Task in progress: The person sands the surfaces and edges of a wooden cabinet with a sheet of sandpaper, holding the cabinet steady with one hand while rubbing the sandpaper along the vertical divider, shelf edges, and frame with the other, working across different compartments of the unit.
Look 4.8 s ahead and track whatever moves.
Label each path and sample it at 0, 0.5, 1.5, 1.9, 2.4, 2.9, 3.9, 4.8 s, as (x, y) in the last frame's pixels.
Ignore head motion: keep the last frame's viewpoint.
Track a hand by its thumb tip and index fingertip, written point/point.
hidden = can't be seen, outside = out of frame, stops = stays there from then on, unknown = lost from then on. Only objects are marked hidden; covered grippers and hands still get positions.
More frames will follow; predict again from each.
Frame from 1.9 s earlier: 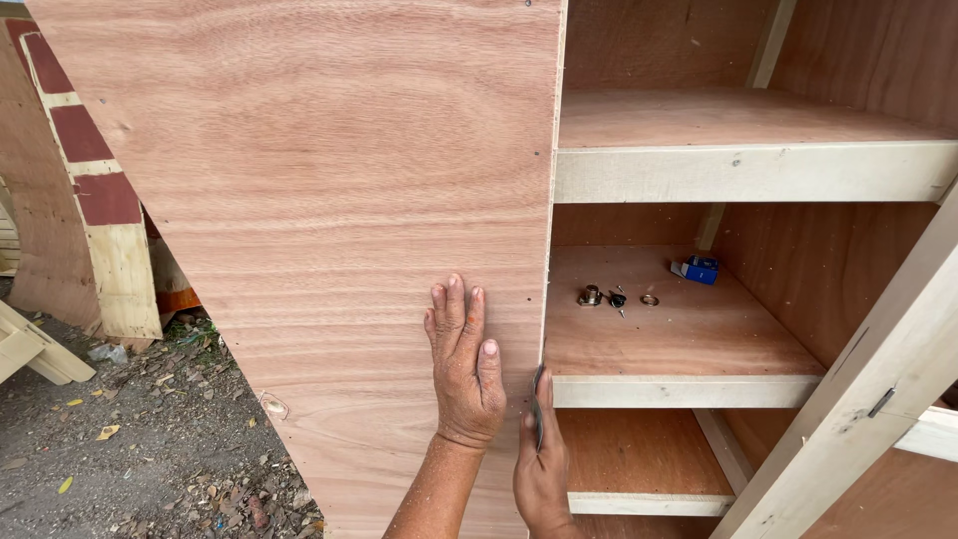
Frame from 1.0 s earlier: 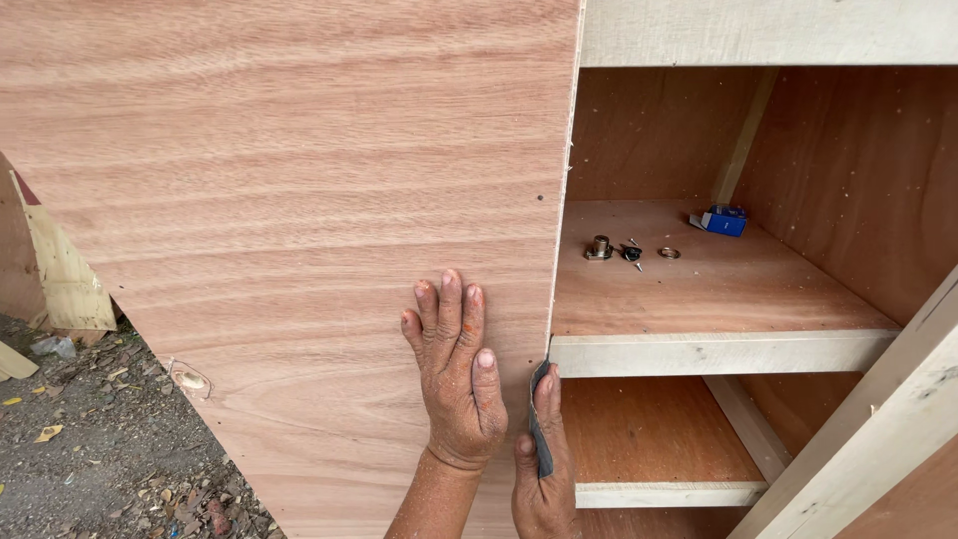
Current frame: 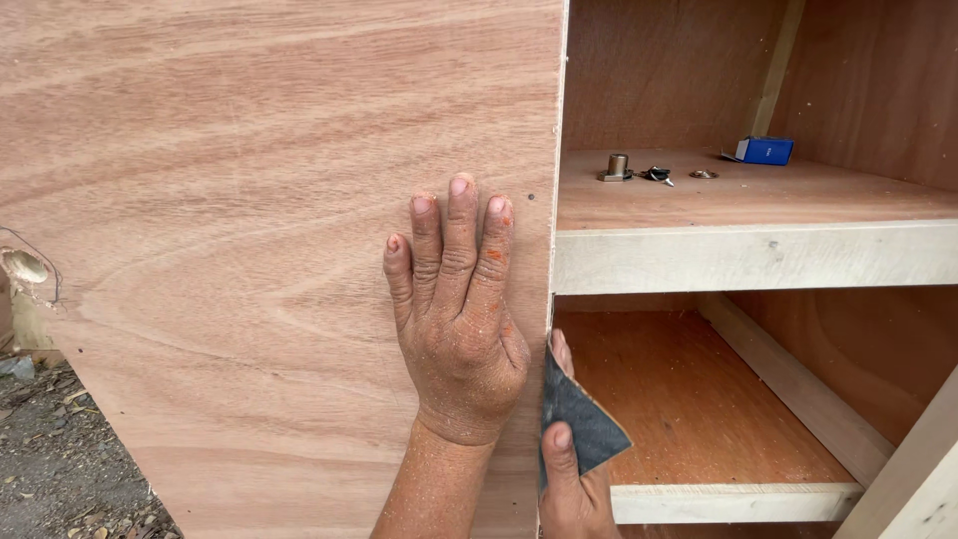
dark gray sandpaper sheet: (576, 419) (541, 403) (542, 388) (542, 459) (560, 426) (573, 362) (567, 345) (571, 341)
left hand: (482, 281)/(501, 204) (443, 280)/(486, 227) (451, 290)/(477, 226) (451, 287)/(473, 226) (475, 285)/(470, 222) (524, 292)/(519, 227) stops
right hand: (566, 392)/(558, 330) (524, 418)/(540, 343) (523, 403)/(544, 326) (520, 455)/(532, 381) (542, 419)/(530, 370) (566, 361)/(536, 317) (564, 366)/(521, 345) (566, 356)/(542, 324)

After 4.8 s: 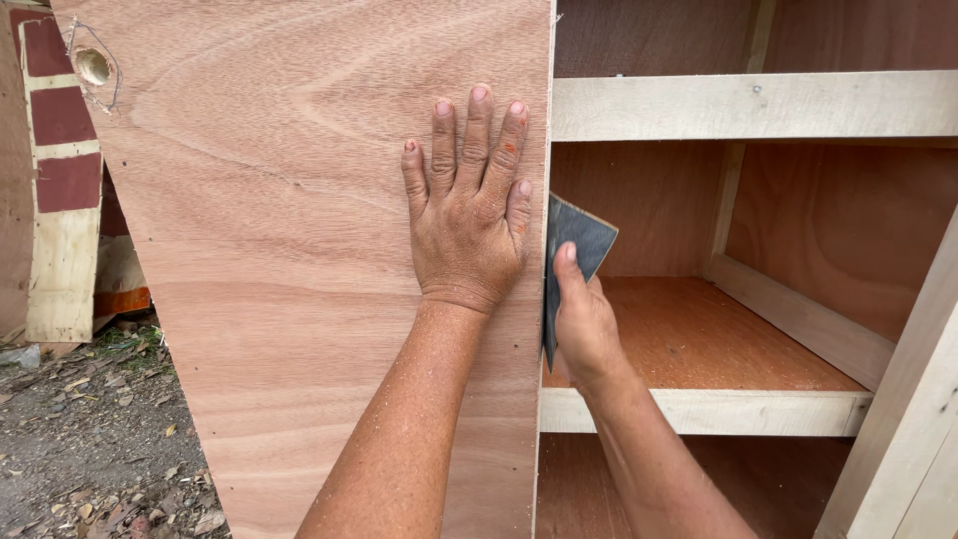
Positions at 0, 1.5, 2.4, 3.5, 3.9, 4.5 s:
dark gray sandpaper sheet: (575, 250) (555, 237) (572, 333) (562, 516) (551, 478) (525, 535)
left hand: (527, 178)/(520, 107) (469, 196)/(507, 129) (545, 272)/(533, 208) (555, 318)/(537, 249) (555, 312)/(538, 250) (533, 309)/(532, 253)
right hand: (570, 252)/(547, 246) (531, 274)/(548, 221) (556, 366)/(536, 355) (561, 481)/(549, 468) (531, 488)/(545, 440) (517, 526)/(530, 472)

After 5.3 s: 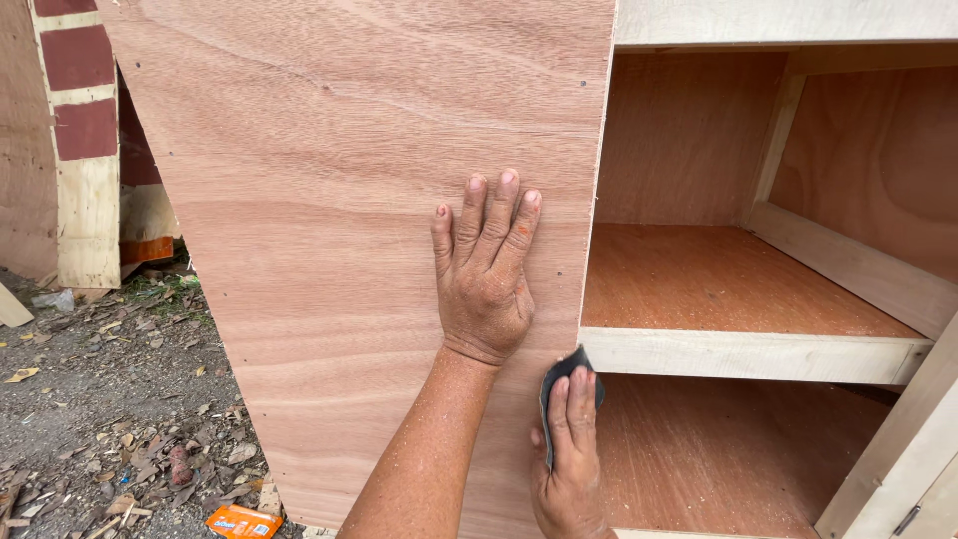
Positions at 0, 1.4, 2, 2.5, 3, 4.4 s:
dark gray sandpaper sheet: (563, 389) (564, 421) (593, 353) (593, 313) (611, 199) (571, 471)
left hand: (500, 250)/(535, 191) (497, 248)/(530, 193) (499, 253)/(530, 191) (507, 251)/(534, 194) (498, 251)/(534, 198) (576, 267)/(564, 195)
right hand: (546, 411)/(558, 356) (553, 396)/(569, 347) (574, 344)/(558, 333) (567, 339)/(584, 304) (580, 242)/(600, 194) (546, 478)/(527, 439)

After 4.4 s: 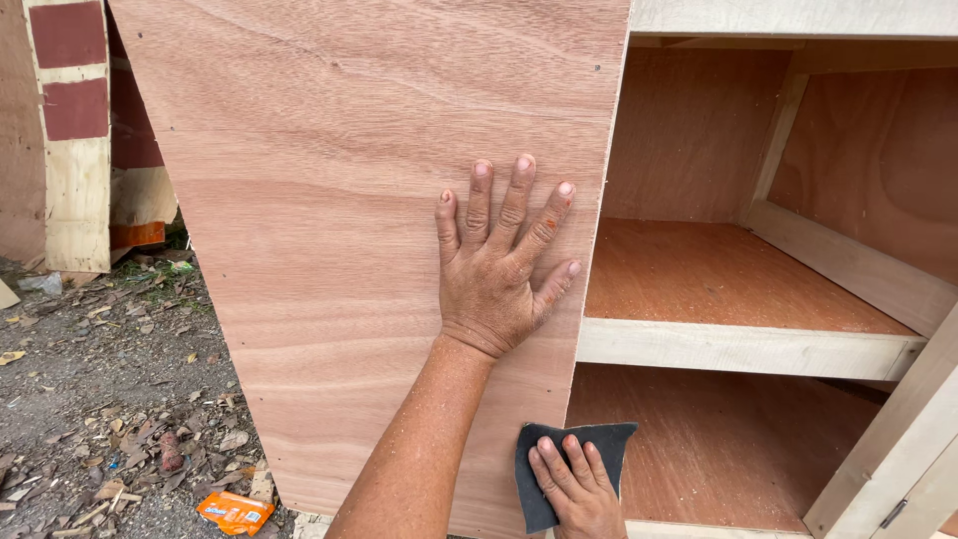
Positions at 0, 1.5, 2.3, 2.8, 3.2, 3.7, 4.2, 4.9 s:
dark gray sandpaper sheet: (569, 464) (573, 458) (586, 218) (583, 412) (577, 456) (580, 423) (595, 358) (567, 483)
left hand: (581, 261)/(572, 188) (513, 244)/(538, 200) (511, 247)/(535, 199) (500, 247)/(534, 200) (505, 243)/(534, 197) (579, 267)/(542, 194) (587, 276)/(536, 197) (581, 297)/(559, 225)
right hand: (543, 470)/(526, 432) (550, 466)/(520, 428) (553, 270)/(575, 212) (568, 414)/(571, 384) (574, 429)/(564, 428) (578, 415)/(556, 419) (600, 366)/(570, 360) (570, 436)/(545, 448)

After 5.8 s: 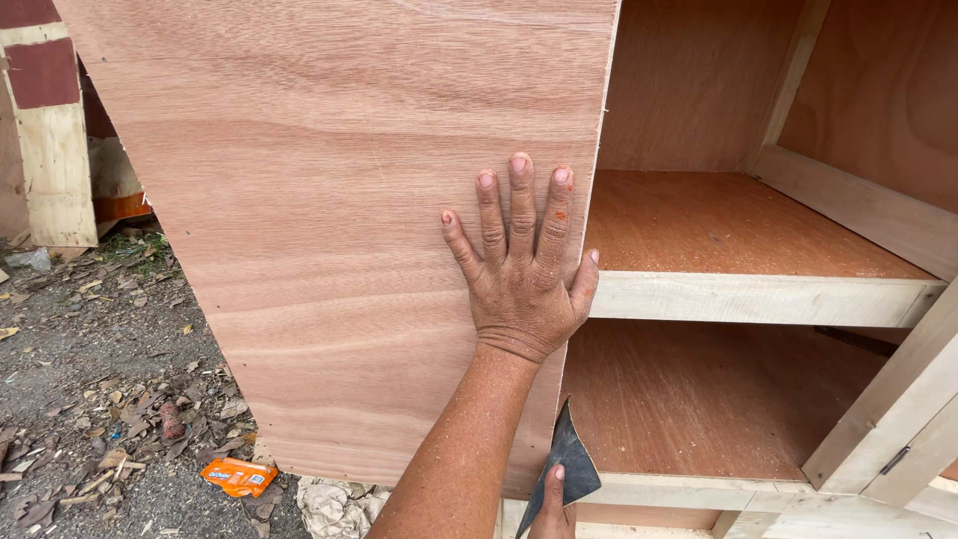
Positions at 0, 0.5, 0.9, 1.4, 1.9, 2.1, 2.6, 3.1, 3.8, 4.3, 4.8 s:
dark gray sandpaper sheet: (566, 464) (567, 480) (565, 471) (563, 481) (552, 441) (568, 397) (562, 437) (552, 480) (559, 473) (558, 476) (565, 429)
left hand: (590, 254)/(563, 177) (596, 253)/(570, 177) (600, 254)/(575, 178) (606, 242)/(581, 171) (616, 240)/(596, 157) (613, 247)/(591, 169) (605, 236)/(575, 167) (601, 233)/(578, 166) (593, 232)/(564, 164) stops
right hand: (567, 431)/(549, 420) (583, 433)/(567, 434) (571, 426)/(564, 423) (549, 432)/(530, 428) (528, 459)/(554, 416) (525, 447)/(545, 406) (542, 459)/(516, 425) (547, 487)/(515, 454) (562, 493)/(519, 474) (562, 497)/(522, 477) (568, 467)/(526, 452)

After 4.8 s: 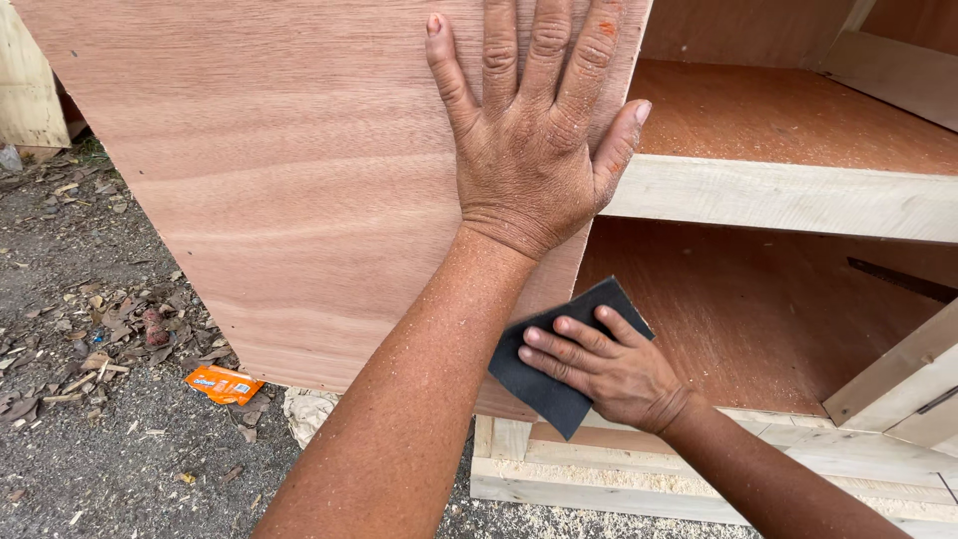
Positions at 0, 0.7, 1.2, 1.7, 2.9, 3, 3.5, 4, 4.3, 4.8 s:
dark gray sandpaper sheet: (566, 352) (553, 377) (539, 388) (533, 383) (611, 386) (585, 368) (589, 377) stops
left hand: (637, 105)/(607, 1) (634, 110)/outside (630, 105)/outside (642, 113)/(611, 5) (631, 118)/(622, 12) (634, 128)/(624, 25) (634, 119)/(630, 10) (632, 141)/(630, 22) (629, 145)/(636, 32) (622, 155)/(631, 43)
right hand: (566, 390)/(521, 372) (543, 387)/(511, 358) (516, 395)/(510, 353) (516, 416)/(520, 365) (580, 389)/(563, 393) (580, 379)/(571, 380) (573, 385)/(569, 398) (572, 380)/(568, 386) (573, 391)/(571, 396) (576, 395)/(559, 401)

